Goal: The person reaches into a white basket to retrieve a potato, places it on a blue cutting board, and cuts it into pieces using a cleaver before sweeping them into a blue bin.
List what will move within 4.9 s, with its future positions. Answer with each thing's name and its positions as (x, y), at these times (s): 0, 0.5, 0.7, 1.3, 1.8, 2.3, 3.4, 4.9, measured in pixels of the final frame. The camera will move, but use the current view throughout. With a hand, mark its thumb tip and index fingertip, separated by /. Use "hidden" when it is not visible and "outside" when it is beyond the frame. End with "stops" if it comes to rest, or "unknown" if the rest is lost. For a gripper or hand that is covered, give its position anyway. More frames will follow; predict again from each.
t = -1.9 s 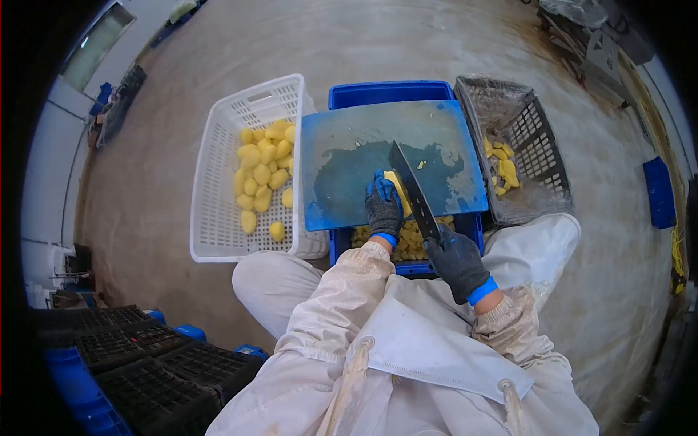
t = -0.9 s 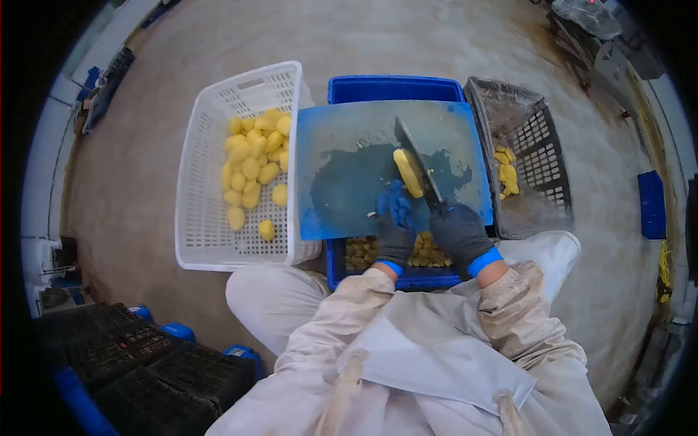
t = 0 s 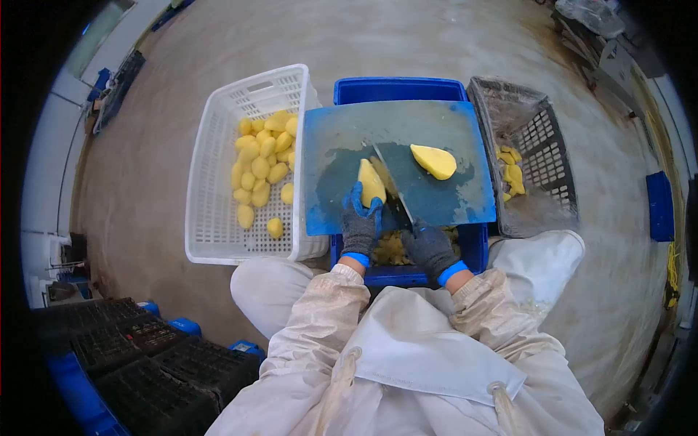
steel cleaver: (390, 185) (475, 181) (502, 180) (503, 182) (455, 207) (436, 213) (444, 206) (541, 199)
peeled potato, narrower portion: (371, 183) (384, 178) (388, 174) stops
peeled potato half: (434, 161) (434, 161) (440, 160) (448, 163) (422, 183) (424, 178) (426, 185) (432, 186)
left hand: (379, 200)/(362, 185) (398, 182)/(372, 159) (446, 161)/(411, 136) (447, 173)/(435, 145) (409, 183)/(405, 170) (407, 183)/(406, 170) (408, 175)/(415, 166) (408, 195)/(428, 168)
right hand: (406, 230)/(416, 228) (469, 233)/(467, 228) (486, 227)/(484, 224) (491, 232)/(491, 226) (476, 256)/(476, 255) (466, 264)/(467, 260) (477, 247)/(479, 244) (530, 225)/(527, 225)

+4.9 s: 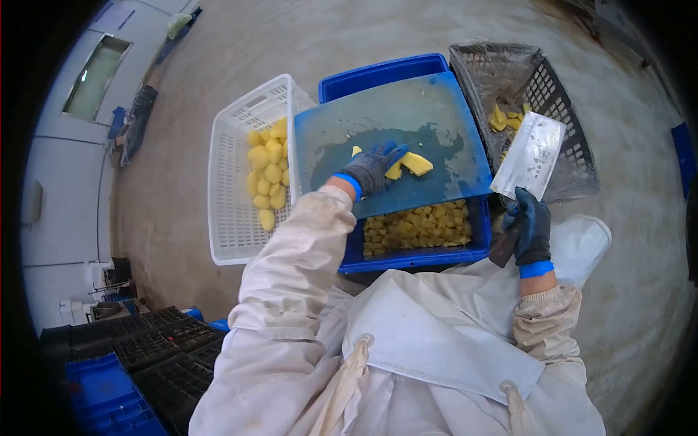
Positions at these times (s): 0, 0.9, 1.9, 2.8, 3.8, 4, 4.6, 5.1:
steel cleaver: (529, 158) (502, 151) (434, 196) (512, 165) (436, 168) (446, 163) (491, 107) (581, 112)
peeled potato half: (411, 165) (404, 172) (417, 164) (436, 142) (434, 138) (442, 133) (512, 126) (500, 120)
peeled potato chunk: hidden hidden (408, 172) (383, 161) stops
left hand: (390, 177)/(405, 147) (399, 178)/(405, 144) (414, 186)/(394, 155) (443, 149)/(436, 135) (416, 123)/(428, 111) (423, 114)/(433, 104) (497, 105)/(507, 106) (486, 94)/(498, 87)
right hand: (520, 190)/(518, 191) (497, 194)/(497, 196) (459, 245)/(462, 240) (500, 212)/(498, 214) (492, 231)/(487, 200) (501, 231)/(498, 199) (526, 181)/(530, 158) (564, 149)/(564, 149)

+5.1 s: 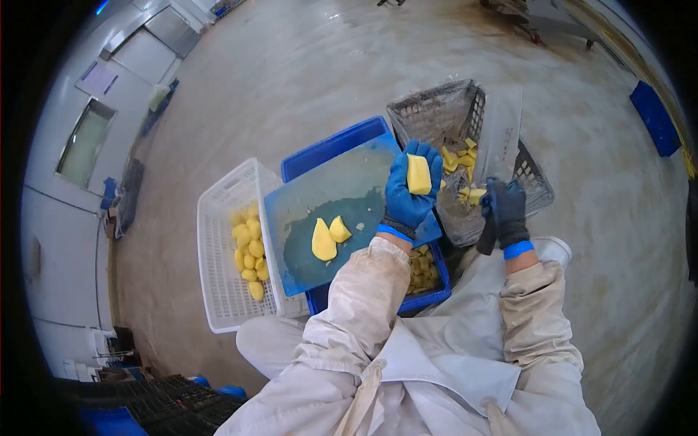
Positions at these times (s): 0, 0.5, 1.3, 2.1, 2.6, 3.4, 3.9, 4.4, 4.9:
steel cleaver: (498, 136) (460, 151) (379, 240) (399, 245) (389, 249) (393, 242) (427, 228) (415, 229) (388, 243)
peeled potato half: (419, 174) (399, 206) (374, 243) (382, 236) (376, 238) (376, 239) (387, 234) hidden hidden
peeled potato chunk: (339, 229) (339, 229) (339, 229) (339, 229) (339, 229) (339, 229) (339, 229) (339, 229) (361, 232)
left hand: (399, 156)/(412, 144) (384, 247)/(405, 234) (366, 245)/(359, 240) (375, 251)/(371, 234) (372, 250)/(364, 235) (376, 253)/(360, 224) (369, 226)/(369, 214) (354, 249)/(347, 229) (357, 238)/(355, 216)
right hand: (489, 178)/(490, 178) (463, 197)/(463, 196) (417, 257)/(422, 254) (416, 288)/(425, 284) (411, 289)/(420, 285) (410, 289)/(416, 284) (432, 270)/(432, 267) (426, 273)/(426, 268) (403, 285)/(408, 281)

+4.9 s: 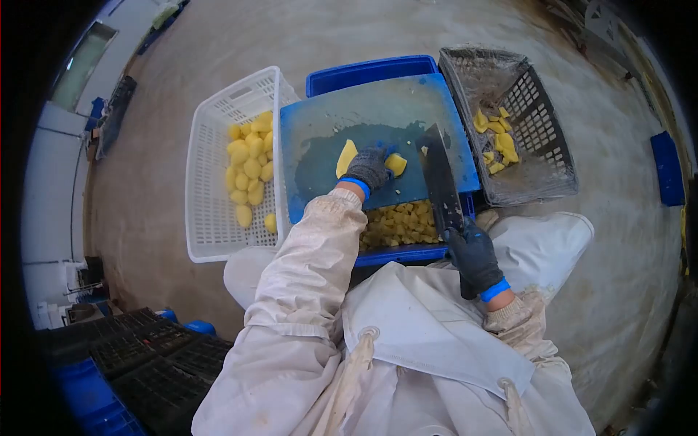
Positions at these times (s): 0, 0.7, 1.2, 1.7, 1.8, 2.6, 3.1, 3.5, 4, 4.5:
steel cleaver: (441, 181) (414, 178) (404, 185) (473, 182) (476, 181) (442, 161) (433, 165) (493, 146) (497, 150) (460, 162)
peeled potato chunk: (396, 165) (393, 171) (399, 168) (414, 160) (416, 159) (416, 155) (415, 159) (421, 159) (396, 170) (401, 171)
left hand: (391, 170)/(395, 145) (389, 178)/(381, 164) (386, 176)/(379, 167) (391, 179)/(422, 140) (398, 176)/(427, 140) (406, 154)/(399, 147) (406, 151)/(398, 147) (419, 155)/(421, 144) (434, 206)/(434, 189) (390, 179)/(401, 157)
right hand: (449, 230)/(452, 228) (439, 220)/(442, 216) (434, 230)/(438, 227) (477, 234)/(473, 233) (479, 233)/(476, 231) (471, 201)/(474, 200) (457, 207)/(458, 206) (501, 202)/(499, 195) (502, 197)/(498, 199) (482, 209)/(478, 200)

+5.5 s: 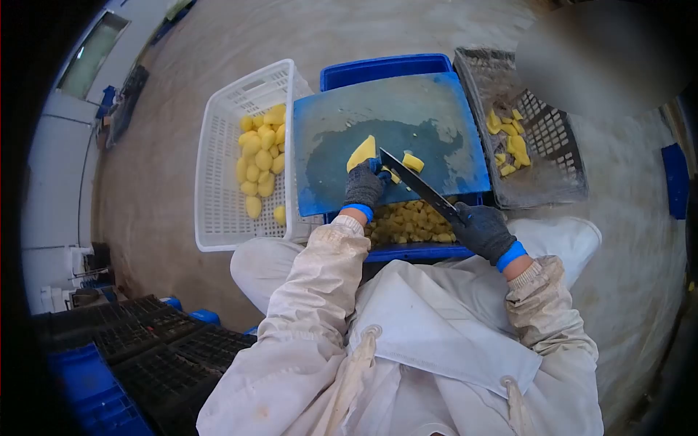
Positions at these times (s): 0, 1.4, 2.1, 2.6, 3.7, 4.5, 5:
steel cleaver: (416, 183) (471, 172) (421, 174) (475, 161) (390, 177) (400, 167) (368, 167)
peeled potato, narrower portion: (361, 154) (361, 154) (361, 154) (361, 154) (356, 169) (374, 164) (381, 160)
left hand: (387, 175)/(379, 166) (397, 167)/(412, 149) (395, 167)/(390, 159) (414, 176)/(418, 161) (364, 170)/(355, 159) (376, 161)/(367, 151) (376, 165)/(368, 157)
right hand: (456, 219)/(457, 217) (485, 218)/(482, 218) (458, 212)/(464, 210) (486, 212)/(485, 212) (417, 218)/(415, 205) (432, 211)/(437, 209) (406, 198)/(409, 194)

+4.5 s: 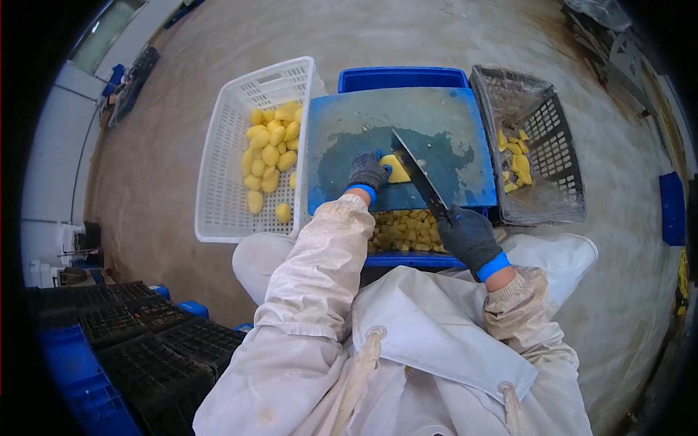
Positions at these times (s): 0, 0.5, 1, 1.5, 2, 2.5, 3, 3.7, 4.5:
steel cleaver: (418, 174) (387, 171) (469, 160) (481, 184) (481, 180) (480, 173) (468, 172) (401, 172) (401, 167)
peeled potato, narrower portion: (395, 169) (402, 166) (396, 170) (426, 166) (426, 166) (426, 166) (408, 183) (383, 172) (382, 174)
left hand: (390, 167)/(382, 157) (389, 171)/(381, 163) (390, 176)/(378, 167) (418, 145)/(413, 139) (424, 144)/(426, 130) (442, 107)/(433, 91) (383, 188)/(400, 170) (386, 186)/(375, 173) (376, 186)/(372, 167)
right hand: (446, 220)/(449, 219) (422, 205)/(424, 202) (477, 198)/(480, 195) (485, 218)/(485, 218) (480, 215)/(481, 214) (480, 215)/(482, 213) (475, 219)/(474, 212) (433, 208)/(439, 208) (432, 201)/(437, 202)

